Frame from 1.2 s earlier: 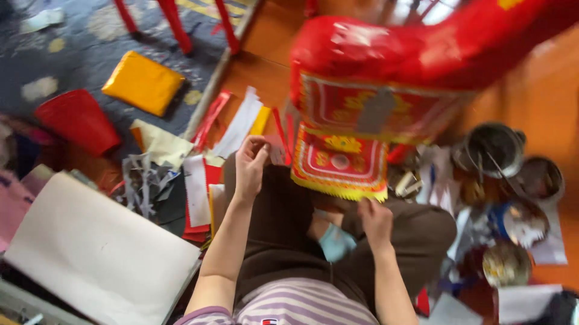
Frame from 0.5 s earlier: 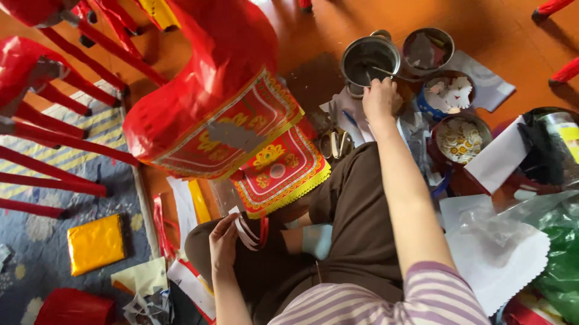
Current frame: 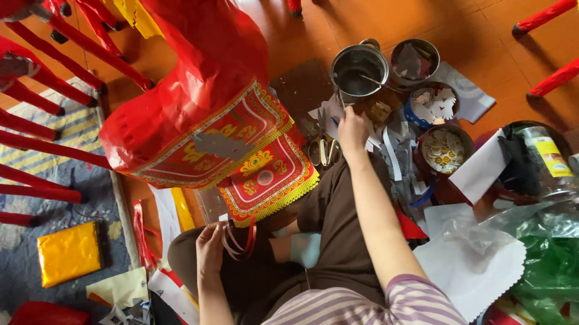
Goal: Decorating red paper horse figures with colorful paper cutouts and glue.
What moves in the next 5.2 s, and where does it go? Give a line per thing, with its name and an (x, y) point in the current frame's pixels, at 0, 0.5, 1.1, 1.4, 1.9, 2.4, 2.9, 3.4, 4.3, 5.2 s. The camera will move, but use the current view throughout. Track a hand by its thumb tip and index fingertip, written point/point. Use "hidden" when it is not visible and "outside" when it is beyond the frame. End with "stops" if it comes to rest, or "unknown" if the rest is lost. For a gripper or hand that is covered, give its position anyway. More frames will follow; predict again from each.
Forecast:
red paper horse with decorated saddle: (201, 117) (201, 117) (201, 117) (201, 117) (201, 117) (201, 117) (201, 117) (201, 117) (216, 117) (209, 113)
red and white fringed paper cutout: (236, 237) (233, 243) (201, 248) (202, 256) (212, 243) (222, 226) (211, 233) (202, 239) (172, 239) (136, 228)
thin glue applicator stick: (341, 97) (339, 110) (259, 221) (241, 238) (245, 233) (252, 221) (347, 77) (350, 100) stops
left hand: (221, 226)/(223, 224) (220, 232)/(214, 225) (198, 241)/(185, 231) (196, 246)/(188, 236) (209, 240)/(199, 226) (221, 225)/(217, 214) (207, 232)/(206, 219) (191, 234)/(191, 225) (167, 231)/(164, 228) (163, 174)/(145, 166)
right hand: (344, 121)/(344, 113) (344, 121)/(340, 121) (293, 229)/(280, 227) (279, 244)/(264, 244) (282, 240)/(267, 238) (293, 226)/(280, 221) (365, 98)/(361, 91) (303, 153)/(307, 146) (213, 211)/(221, 205) (243, 216)/(238, 202)

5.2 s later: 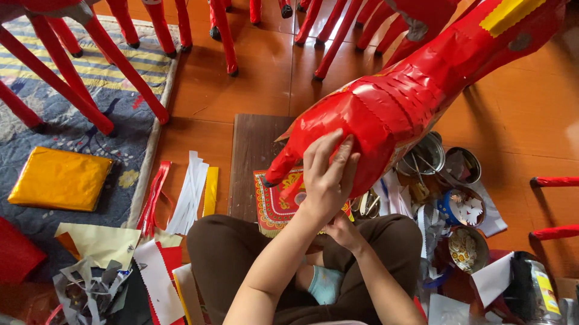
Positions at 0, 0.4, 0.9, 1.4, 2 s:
red paper horse with decorated saddle: (375, 122) (370, 122) (346, 130) (308, 159) (295, 124)
left hand: (356, 153)/(352, 138) (360, 168)/(354, 136) (288, 231)/(287, 200) (282, 226)/(275, 218) (264, 181)/(262, 177)
right hand: (312, 223)/(311, 207) (316, 225)/(314, 205) (291, 220)/(297, 211) (348, 187)/(357, 171) (354, 171)/(360, 158)

